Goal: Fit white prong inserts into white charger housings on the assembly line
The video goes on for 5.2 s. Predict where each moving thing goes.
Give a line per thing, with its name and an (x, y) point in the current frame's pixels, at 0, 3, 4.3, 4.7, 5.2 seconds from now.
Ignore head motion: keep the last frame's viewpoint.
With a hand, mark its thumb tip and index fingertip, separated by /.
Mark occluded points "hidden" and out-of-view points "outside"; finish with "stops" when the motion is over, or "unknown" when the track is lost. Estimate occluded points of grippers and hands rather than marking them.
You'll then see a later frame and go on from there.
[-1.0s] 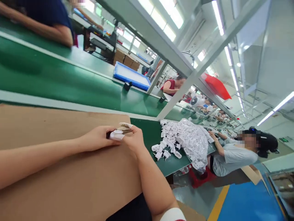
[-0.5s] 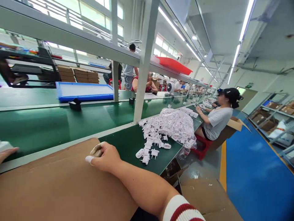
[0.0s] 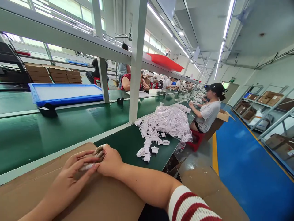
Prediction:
left hand: (95, 163)/(96, 159) (90, 166)/(88, 157) (88, 166)/(88, 157) (79, 174)/(97, 166) (84, 170)/(92, 164)
right hand: (87, 172)/(94, 156) (85, 152)/(84, 151) (99, 137)/(88, 147) (97, 138)/(87, 145) (100, 135)/(85, 146)

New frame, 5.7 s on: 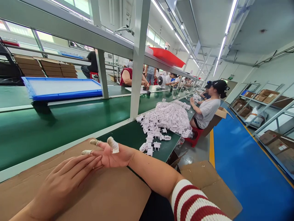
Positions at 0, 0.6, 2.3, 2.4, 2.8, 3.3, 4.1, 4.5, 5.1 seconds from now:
left hand: (87, 171)/(106, 161) (94, 160)/(96, 148) (88, 159)/(88, 145) (87, 158)/(87, 145) (88, 158)/(89, 144) (90, 162)/(96, 158) (97, 159)/(95, 142) (96, 160)/(99, 147) (97, 161)/(100, 150)
right hand: (98, 133)/(85, 144) (95, 146)/(91, 140) unknown

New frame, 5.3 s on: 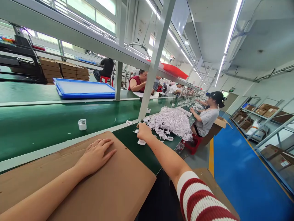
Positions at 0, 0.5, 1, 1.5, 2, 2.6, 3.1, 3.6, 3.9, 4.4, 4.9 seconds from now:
white charger housing: (82, 125) (82, 125) (82, 125) (102, 139) (89, 151) (82, 156) (83, 156) (81, 159) (79, 160) (77, 164) (77, 164)
white prong insert: hidden (112, 142) (112, 141) (118, 138) (98, 144) (89, 148) (88, 149) (86, 150) (83, 153) (82, 160) (81, 161)
left hand: (115, 149)/(114, 143) (94, 140)/(95, 136) (70, 127)/(51, 128) (99, 144)/(94, 143) (105, 155)/(104, 150) (105, 157)/(106, 148) (104, 160)/(108, 147) (109, 160)/(107, 153) (108, 162)/(103, 160) (106, 162)/(105, 163) (105, 161)/(102, 164)
right hand: (139, 136)/(138, 128) (109, 146)/(108, 139) (102, 148)/(106, 143) (108, 139)/(109, 138) (105, 145)/(104, 141) (105, 143)/(106, 137) (104, 147)/(106, 138) (103, 148)/(104, 139) (103, 150)/(104, 143) (109, 152)/(101, 152) (109, 151)/(100, 153)

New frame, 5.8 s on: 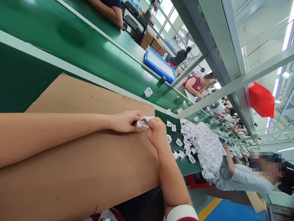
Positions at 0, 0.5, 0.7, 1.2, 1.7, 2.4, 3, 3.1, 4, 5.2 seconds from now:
white charger housing: (140, 124) (140, 123) (138, 124) (139, 125) (124, 69) (74, 42) stops
white prong insert: (143, 122) (144, 121) (141, 122) (142, 123) (125, 63) (73, 32) stops
white charger housing: (148, 92) (148, 92) (148, 92) (148, 92) (148, 92) (127, 74) (136, 122) (136, 123) (137, 127) (131, 124)
white prong insert: hidden hidden hidden hidden hidden (164, 108) (147, 118) (144, 119) (143, 118) (131, 123)
left hand: (142, 131)/(136, 129) (142, 129)/(137, 129) (141, 130)/(135, 128) (142, 129)/(135, 128) (122, 75)/(115, 71) (129, 82)/(125, 79) (137, 129)/(138, 123) (138, 128)/(136, 125) (133, 134)/(142, 123) (135, 129)/(134, 129)
right hand: (149, 128)/(144, 129) (151, 125)/(146, 120) (149, 128)/(142, 124) (148, 127)/(143, 128) (164, 117)/(167, 113) (158, 110)/(161, 106) (144, 120)/(149, 112) (143, 120)/(147, 114) (145, 120)/(146, 114) (142, 125)/(136, 122)

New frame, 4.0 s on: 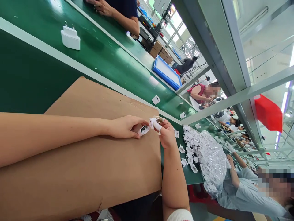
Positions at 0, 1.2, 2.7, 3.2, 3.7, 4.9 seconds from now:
white charger housing: (144, 130) (139, 127) (138, 98) (80, 55) outside outside
white prong insert: (153, 123) (142, 126) (139, 94) (81, 48) outside outside
white charger housing: (156, 99) (156, 99) (156, 99) (156, 99) (144, 107) (144, 124)
white prong insert: hidden hidden hidden (176, 121) (173, 127) (153, 123)
left hand: (139, 137)/(148, 127) (141, 132)/(140, 132) (138, 102)/(134, 98) (122, 73)/(114, 50) (144, 112)/(142, 102) (146, 130)/(142, 128)
right hand: (152, 124)/(153, 118) (149, 129)/(143, 125) (166, 121)/(171, 114) (170, 119)/(170, 117) (164, 124)/(165, 121) (154, 119)/(153, 119)

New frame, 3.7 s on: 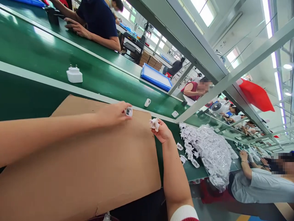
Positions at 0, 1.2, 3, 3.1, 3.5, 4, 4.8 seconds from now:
white charger housing: (129, 112) (125, 127) (135, 109) (130, 95) (120, 92) stops
white prong insert: (155, 124) (135, 124) (135, 105) (131, 93) (121, 88) stops
white charger housing: (147, 103) (147, 103) (147, 103) (147, 103) (147, 103) (131, 119) (126, 132)
white prong insert: hidden hidden hidden hidden (158, 125) (149, 127) (137, 132)
left hand: (132, 117)/(130, 108) (135, 133)/(133, 133) (135, 113)/(135, 108) (131, 100)/(130, 95) (120, 81)/(104, 82) (132, 120)/(130, 118) (137, 138)/(132, 138)
right hand: (151, 123)/(154, 121) (140, 121)/(141, 122) (163, 125)/(168, 119) (168, 132)/(170, 127) (161, 124)/(160, 123) (148, 129)/(150, 123) (144, 134)/(136, 132)

